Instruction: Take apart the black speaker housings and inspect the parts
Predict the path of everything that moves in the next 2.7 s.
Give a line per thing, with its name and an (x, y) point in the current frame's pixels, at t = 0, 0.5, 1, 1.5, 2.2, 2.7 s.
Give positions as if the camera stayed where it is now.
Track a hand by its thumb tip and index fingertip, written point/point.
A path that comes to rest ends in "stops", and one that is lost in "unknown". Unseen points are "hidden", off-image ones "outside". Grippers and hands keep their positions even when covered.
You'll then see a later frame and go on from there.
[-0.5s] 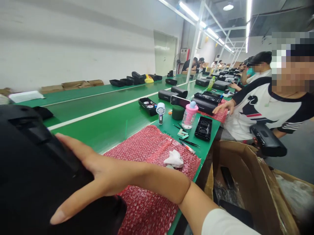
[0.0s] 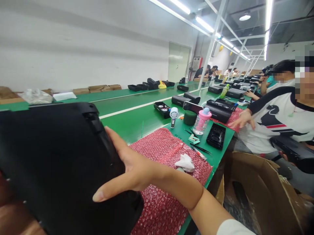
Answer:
closed black speaker housing: (69, 171) (66, 181) (93, 183) (89, 188) (91, 185) (95, 181)
right hand: (90, 212)/(95, 127) (90, 210)/(94, 127) (84, 200)/(101, 132) (80, 205)/(101, 133) (79, 210)/(99, 131) (83, 195)/(103, 130)

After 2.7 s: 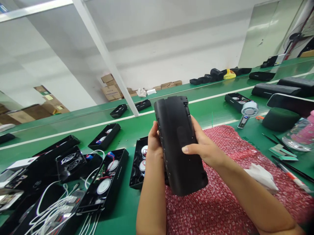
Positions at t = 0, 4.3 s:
closed black speaker housing: (180, 145) (197, 106)
black housing with speaker drivers: (139, 163) (145, 160)
left hand: (157, 120)/(172, 120) (147, 181)/(153, 166)
right hand: (181, 149)/(185, 113) (228, 137)/(225, 139)

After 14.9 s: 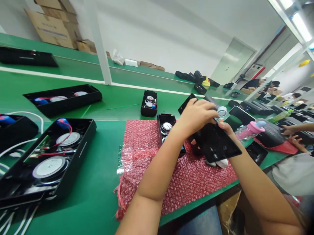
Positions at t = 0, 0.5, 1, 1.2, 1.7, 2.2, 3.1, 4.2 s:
black housing with speaker drivers: (168, 133) (168, 138) (170, 138) stops
curved black speaker cover: (211, 134) (172, 130) (172, 132) (171, 131) (177, 130) (175, 132) stops
left hand: (212, 119)/(217, 116) (155, 109)/(158, 108) (156, 107)/(162, 113) (158, 107)/(163, 113) (161, 108)/(164, 114) (161, 107)/(165, 111) (162, 106)/(166, 112) (159, 108)/(164, 111)

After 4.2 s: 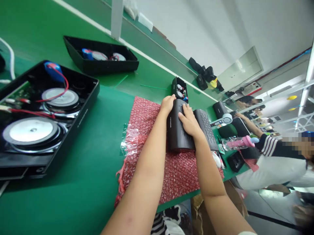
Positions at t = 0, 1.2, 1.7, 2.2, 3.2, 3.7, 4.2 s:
black housing with speaker drivers: (202, 132) hidden (185, 131) stops
black housing with speaker drivers: (175, 129) (165, 125) (163, 124) (165, 124) stops
left hand: (173, 94)/(177, 99) (182, 124)/(156, 92) (175, 122)/(154, 98) (176, 122)/(155, 99) (174, 122)/(165, 102) (173, 121)/(162, 100) (174, 121)/(156, 99)

